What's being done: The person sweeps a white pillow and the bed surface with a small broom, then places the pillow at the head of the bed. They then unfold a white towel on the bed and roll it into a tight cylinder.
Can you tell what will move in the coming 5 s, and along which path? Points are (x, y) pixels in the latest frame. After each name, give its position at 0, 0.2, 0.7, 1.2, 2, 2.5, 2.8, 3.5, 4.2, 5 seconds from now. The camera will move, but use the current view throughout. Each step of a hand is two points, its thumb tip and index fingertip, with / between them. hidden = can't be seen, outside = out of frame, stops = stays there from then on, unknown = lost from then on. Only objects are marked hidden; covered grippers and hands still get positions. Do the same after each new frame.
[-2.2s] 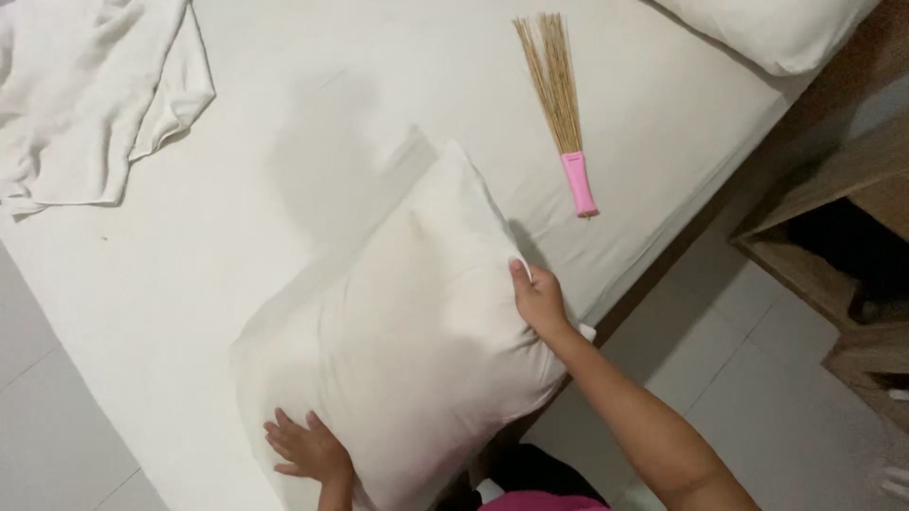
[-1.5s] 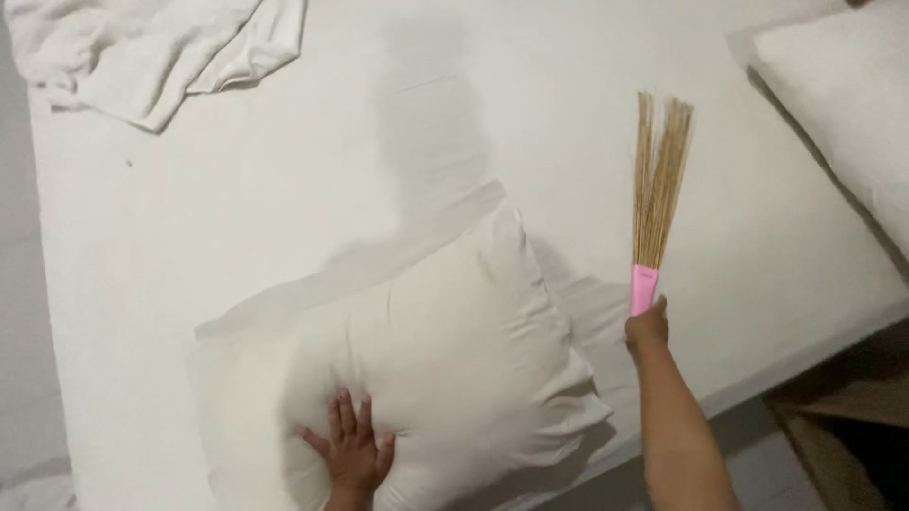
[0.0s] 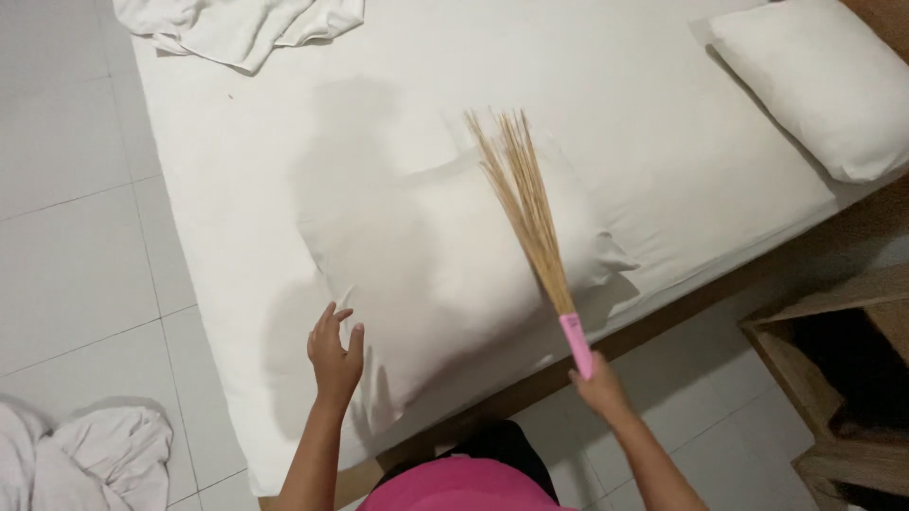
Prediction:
stick broom with pink handle: (545, 255) (636, 196) (518, 216) (396, 272) (669, 292) (599, 279) (489, 256) (635, 174) (697, 175) (697, 175)
white pillow: (457, 270) (457, 270) (457, 270) (457, 270) (457, 270) (457, 270) (457, 270) (507, 259) (510, 265) (730, 312)
left hand: (359, 326)/(350, 312) (368, 319)/(360, 304) (337, 325)/(334, 319) (285, 334)/(285, 329) (361, 321)/(361, 318) (439, 304)/(439, 299) (427, 302)/(425, 297) (465, 296)/(436, 276) (425, 319)/(406, 351) (605, 222)/(598, 240)
right hand: (570, 371)/(581, 358) (586, 336)/(600, 337) (531, 358)/(545, 340) (491, 383)/(497, 367) (631, 384)/(637, 398) (597, 390)/(606, 392) (535, 386)/(552, 379) (636, 253)/(659, 228) (612, 215)/(611, 212) (906, 370)/(884, 372)

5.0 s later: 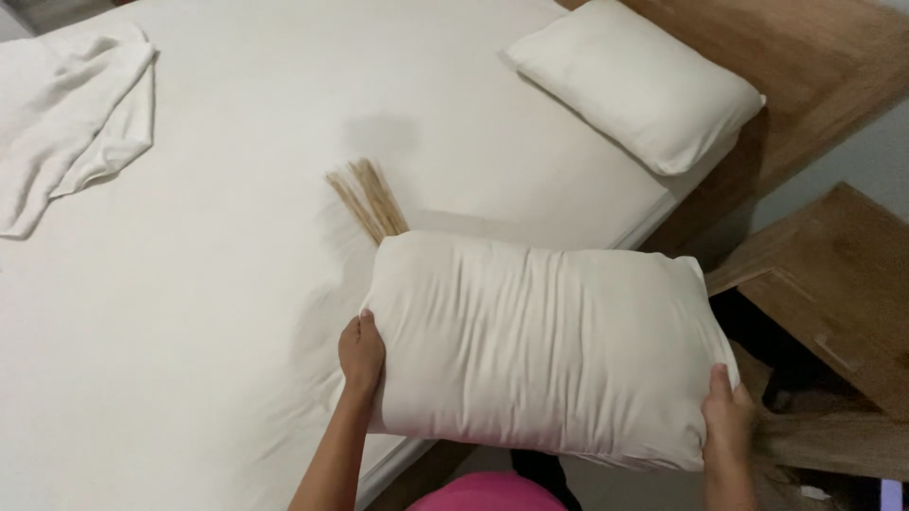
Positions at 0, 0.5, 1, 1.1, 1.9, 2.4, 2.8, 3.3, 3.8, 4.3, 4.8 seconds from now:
white pillow: (540, 352) (591, 247) (548, 183) (537, 191) (542, 169) (542, 169) (542, 169) (542, 169) (544, 181) (598, 141) (655, 68)
white pillow: (635, 85) (635, 85) (635, 85) (635, 85) (611, 113) (625, 103) (613, 64) outside stops
left hand: (362, 311)/(373, 326) (481, 154)/(475, 173) (578, 136)/(566, 122) (605, 181)/(589, 165) (641, 153)/(591, 171) (628, 109)/(615, 126) (618, 45)/(600, 60) (552, 40)/(530, 19) (469, 213)/(444, 240) (538, 190)/(527, 215) (621, 113)/(608, 130)
right hand: (719, 362)/(713, 365) (740, 276)/(721, 281) (656, 248)/(656, 257) (683, 223)/(681, 231) (684, 114)/(690, 113) (684, 93)/(679, 118) (678, 39)/(672, 49) (595, 35)/(593, 10) (588, 199)/(575, 208) (603, 129)/(593, 157) (671, 75)/(656, 90)

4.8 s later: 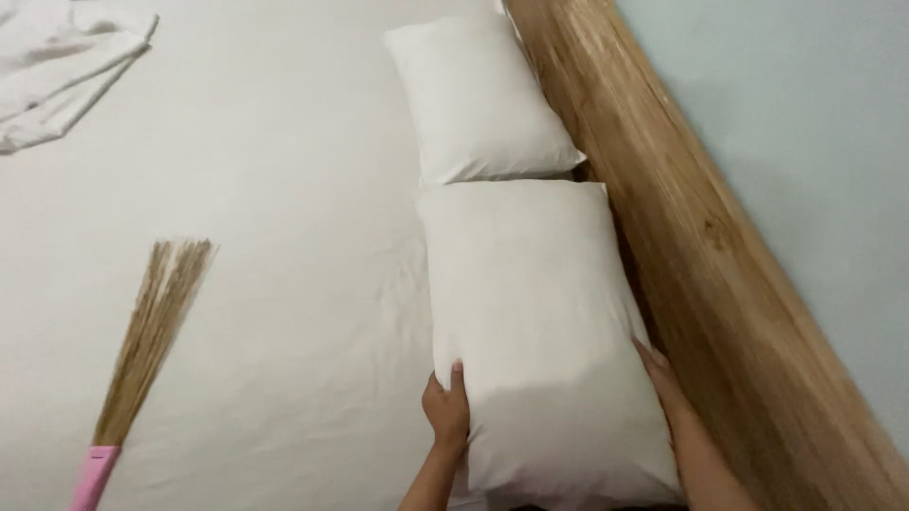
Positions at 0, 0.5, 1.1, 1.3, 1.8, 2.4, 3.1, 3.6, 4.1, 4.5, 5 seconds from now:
stick broom with pink handle: (128, 390) (128, 390) (128, 390) (128, 390) (128, 390) (128, 390) (128, 390) (128, 390) (190, 400) (304, 386) (452, 335)
white pillow: (540, 334) (546, 321) (521, 213) (518, 195) (523, 248) (522, 275) (523, 252) (551, 266) (559, 251) stops
left hand: (457, 362)/(453, 364) (495, 413)/(452, 422) (474, 265)/(440, 272) (466, 246)/(437, 254) (462, 349)/(468, 354) (451, 374)/(457, 392) (368, 464)/(371, 476) (295, 460)/(294, 468) outside/(157, 510) (354, 507)/(349, 486) outside/(206, 506)
right hand: (632, 332)/(624, 330) (638, 407)/(673, 422) (584, 249)/(586, 237) (584, 224)/(582, 218) (630, 303)/(629, 303) (600, 370)/(630, 339) (653, 353)/(648, 354) (512, 361)/(506, 374) (450, 476)/(451, 477) (351, 475)/(343, 480) (448, 417)/(470, 402)

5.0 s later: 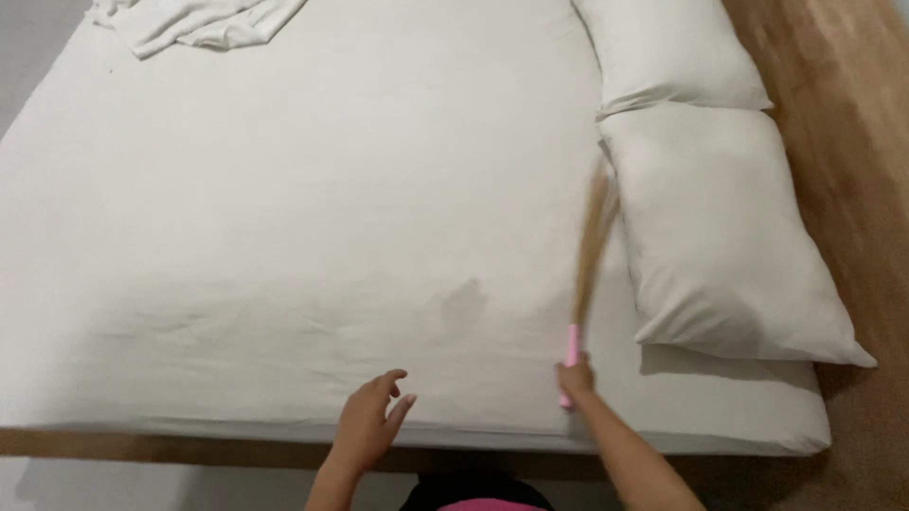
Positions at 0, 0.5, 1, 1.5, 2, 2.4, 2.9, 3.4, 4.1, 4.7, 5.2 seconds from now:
stick broom with pink handle: (584, 288) (511, 237) (520, 192) (397, 274) (461, 251) (236, 341) (395, 288) (442, 287) (154, 370) (108, 344) (307, 274)
left hand: (411, 397)/(402, 373) (406, 403)/(399, 385) (382, 417)/(375, 403) (326, 425)/(322, 414) (216, 400)/(211, 384) (203, 376)/(205, 360) (159, 380)/(160, 363) (131, 439)/(139, 419) outside outside outside
right hand: (560, 365)/(579, 356) (545, 322)/(554, 302) (564, 277)/(567, 247) (505, 327)/(484, 296) (444, 331)/(451, 330) (368, 399)/(358, 375) (404, 393)/(419, 371) (461, 399)/(477, 385) (281, 432)/(281, 405) (184, 436)/(199, 406) (251, 335)/(281, 333)

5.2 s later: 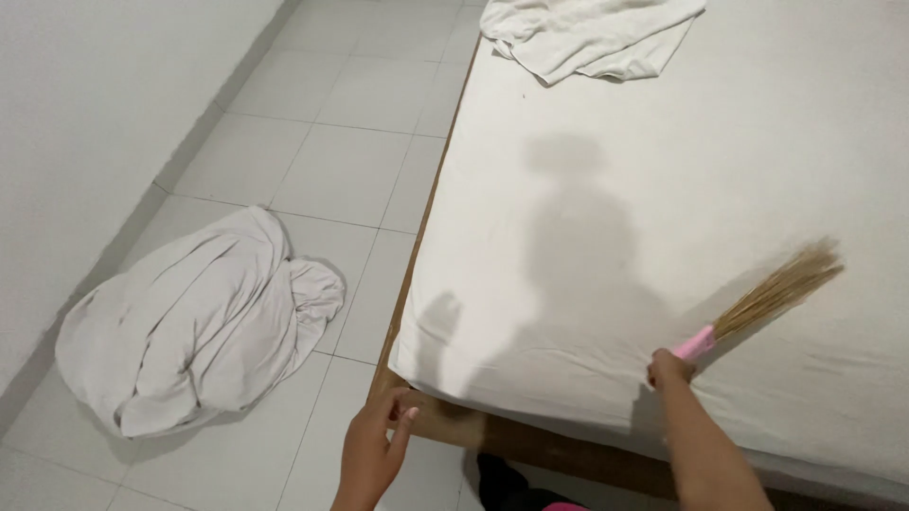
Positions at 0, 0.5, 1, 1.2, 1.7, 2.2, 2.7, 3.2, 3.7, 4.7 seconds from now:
stick broom with pink handle: (748, 309) (484, 317) (479, 331) (348, 310) outside (603, 422) (470, 295) outside (462, 431) (458, 296)
left hand: (415, 407)/(406, 392) (405, 355)/(406, 337) (371, 329)/(381, 314) (366, 328)/(379, 313) (371, 315)/(385, 306) (390, 320)/(405, 313) (394, 315)/(412, 311) (380, 311)/(394, 308) (370, 363)/(388, 363) (369, 283)/(388, 288)
right hand: (637, 366)/(660, 365) (543, 421)/(547, 402) (456, 446)/(466, 431) (399, 446)/(414, 434) outside (528, 498)/outside (417, 402)/(437, 411) outside (372, 439)/(359, 440) (347, 348)/(364, 367)

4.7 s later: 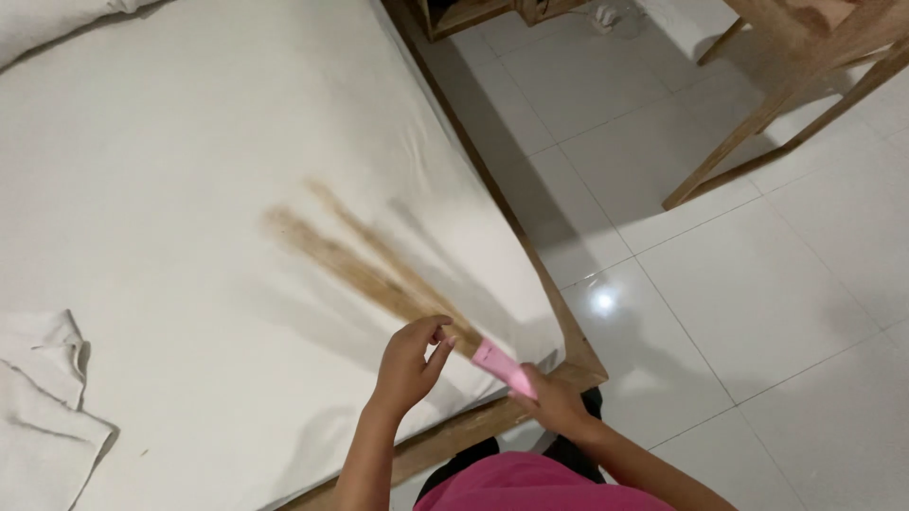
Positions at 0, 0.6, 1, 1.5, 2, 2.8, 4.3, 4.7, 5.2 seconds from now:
stick broom with pink handle: (412, 305) (459, 242) (417, 334) (525, 250) (320, 306) (139, 254) (188, 233) stops
white towel: (43, 447) (43, 447) (43, 447) (43, 447) (43, 447) (43, 447) (3, 455) outside outside
left hand: (453, 338)/(449, 320) (351, 386)/(346, 369) (362, 388)/(358, 372) (385, 418)/(380, 401) (239, 487)/(234, 468) outside (102, 416)/(45, 431) (81, 466)/(52, 464) outside/(87, 508)
right hand: (511, 391)/(518, 368) (511, 333)/(528, 332) (529, 378)/(538, 366) (534, 334)/(542, 327) (463, 354)/(465, 334) (296, 286)/(314, 262) (85, 383)/(68, 372) (17, 422)/(11, 423) outside

